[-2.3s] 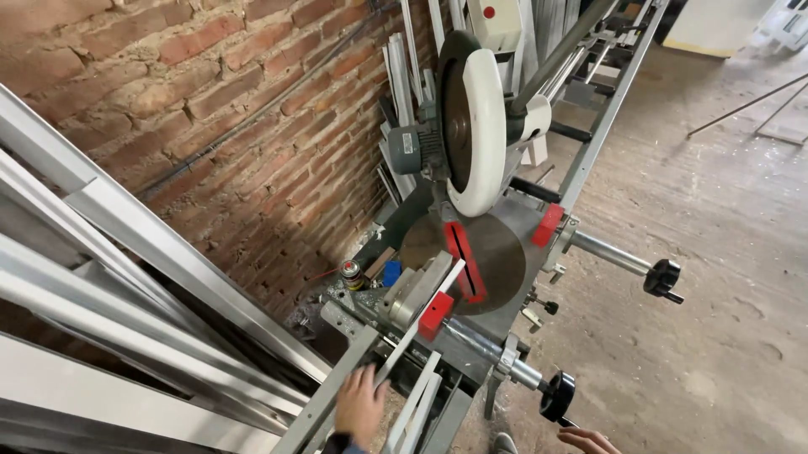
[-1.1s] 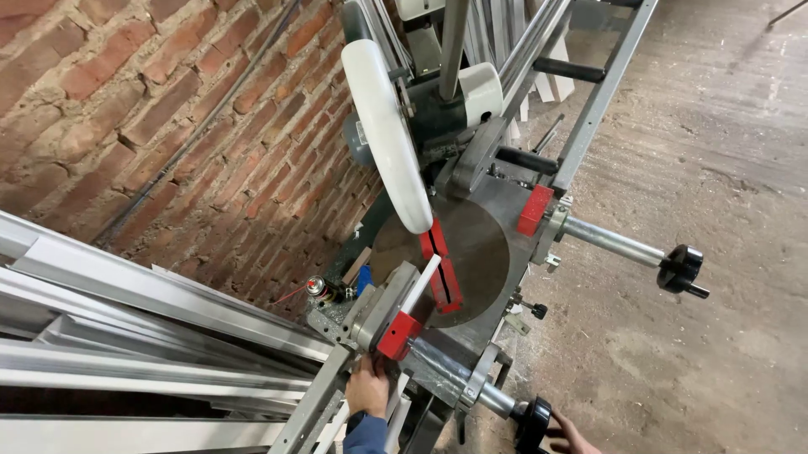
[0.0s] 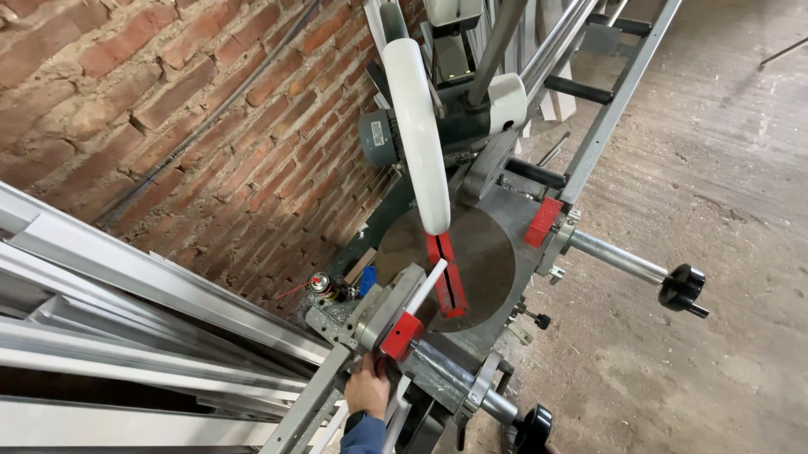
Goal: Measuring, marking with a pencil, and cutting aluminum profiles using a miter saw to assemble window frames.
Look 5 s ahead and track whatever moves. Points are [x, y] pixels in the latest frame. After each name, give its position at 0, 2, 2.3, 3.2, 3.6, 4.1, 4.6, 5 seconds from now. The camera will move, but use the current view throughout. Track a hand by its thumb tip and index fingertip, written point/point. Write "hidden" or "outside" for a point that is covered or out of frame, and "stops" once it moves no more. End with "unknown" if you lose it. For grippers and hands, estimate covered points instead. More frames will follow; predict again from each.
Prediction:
thin white aluminum profile: [408, 311] [405, 325] [405, 319] [404, 312] [405, 312] [410, 302] [421, 297] [425, 291]
miter saw head with white guard and lever: [423, 131] [446, 144] [454, 198] [460, 202] [463, 203] [465, 205] [474, 220] [444, 156]
left hand: [380, 358]/[372, 357] [396, 346]/[386, 350] [400, 337]/[389, 341] [401, 332]/[388, 335] [402, 330]/[389, 334] [403, 325]/[391, 328] [409, 324]/[396, 324] [410, 330]/[398, 333]
right hand: [542, 431]/[541, 414] outside [646, 365]/[635, 315] [603, 397]/[609, 354] [603, 398]/[609, 356] [590, 394]/[599, 356] [603, 405]/[608, 360] outside

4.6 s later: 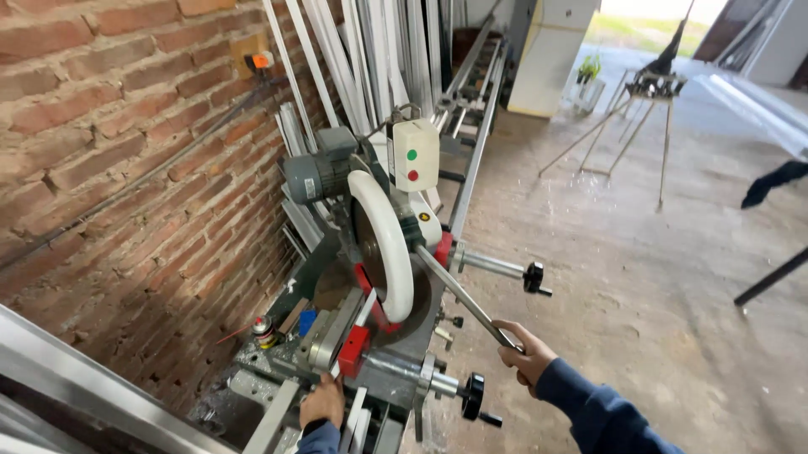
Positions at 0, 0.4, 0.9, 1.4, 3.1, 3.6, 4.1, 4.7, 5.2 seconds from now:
thin white aluminum profile: [348, 343] [351, 337] [335, 342] [310, 380] [309, 363] [307, 363] [318, 366] [308, 372] [315, 367]
miter saw head with white guard and lever: [389, 240] [372, 177] [330, 169] stops
clamp screw with black handwheel: [473, 396] [473, 396] [473, 396] [447, 422] hidden [444, 413] stops
left hand: [340, 370]/[327, 377] [342, 375]/[330, 386] [326, 382]/[313, 394] [301, 414]/[285, 421] [285, 424]/[272, 426] [289, 417]/[277, 412] [295, 428]/[282, 417] [289, 432]/[276, 422] [305, 410]/[286, 406]
right hand: [500, 351]/[495, 323] [467, 35]/[456, 85] [432, 194]/[416, 188] [452, 438]/[455, 426] unknown

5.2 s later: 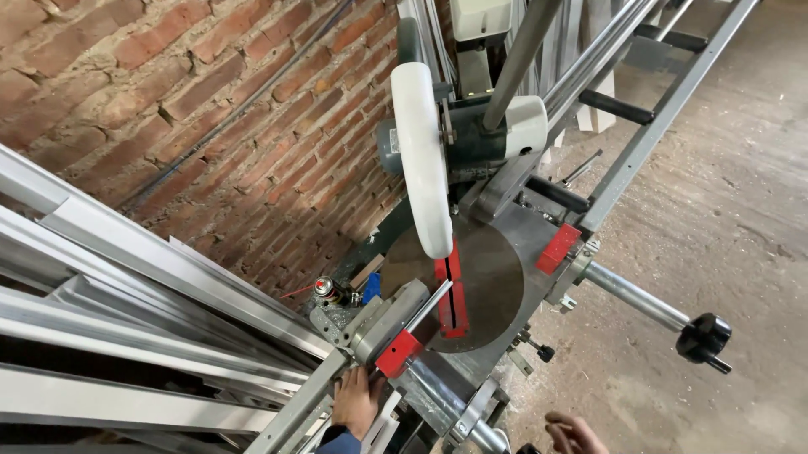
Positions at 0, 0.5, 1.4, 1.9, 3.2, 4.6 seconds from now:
thin white aluminum profile: [401, 337] [406, 333] [408, 324] [418, 322] [424, 311] [441, 302]
miter saw head with white guard and lever: [425, 154] [425, 154] [425, 154] [425, 154] [505, 213] [508, 232]
clamp screw with black handwheel: [528, 450] outside outside outside stops
left hand: [380, 380]/[364, 366] [378, 375]/[370, 370] [379, 368]/[373, 355] [388, 357]/[384, 355] [414, 335]/[402, 333] [421, 328]/[408, 329]
right hand: [552, 427]/[552, 415] outside/[512, 434] [541, 445]/[546, 424] [578, 438]/[593, 416] [632, 451]/[637, 405] outside/[630, 413]

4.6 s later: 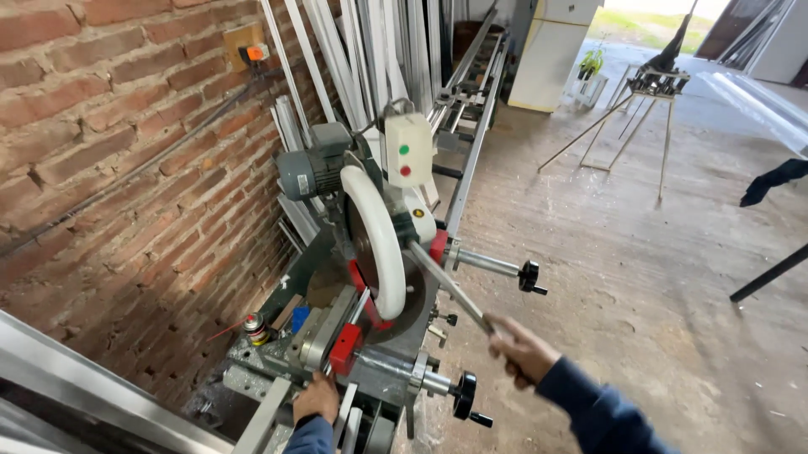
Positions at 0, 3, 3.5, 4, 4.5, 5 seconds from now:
thin white aluminum profile: [343, 337] hidden hidden [328, 442] [278, 402] [296, 366]
miter saw head with white guard and lever: [379, 235] [320, 190] stops
clamp screw with black handwheel: [465, 395] [465, 395] [465, 395] [465, 395] [416, 384] [452, 392]
right hand: [493, 344]/[487, 316] outside outside unknown

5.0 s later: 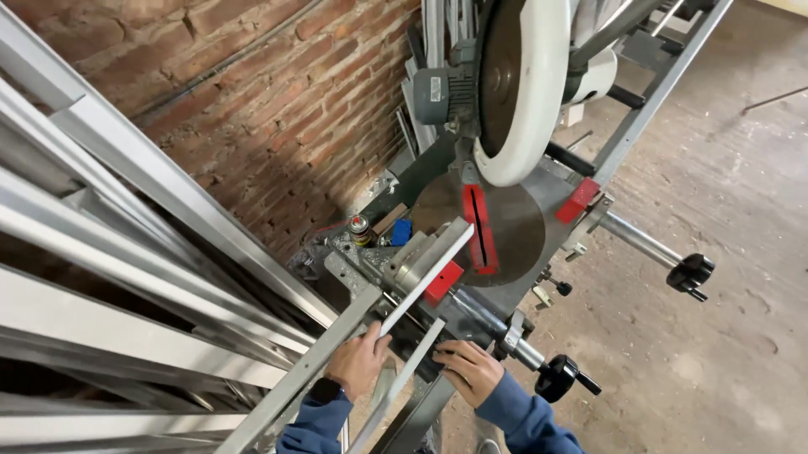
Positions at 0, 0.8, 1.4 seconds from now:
thin white aluminum profile: [414, 294] [440, 268] [439, 273]
left hand: [388, 339]/[380, 336] [419, 308]/[407, 306] [422, 302]/[413, 303]
right hand: [446, 372]/[437, 358] [599, 349]/[601, 331] [577, 372]/[580, 351]

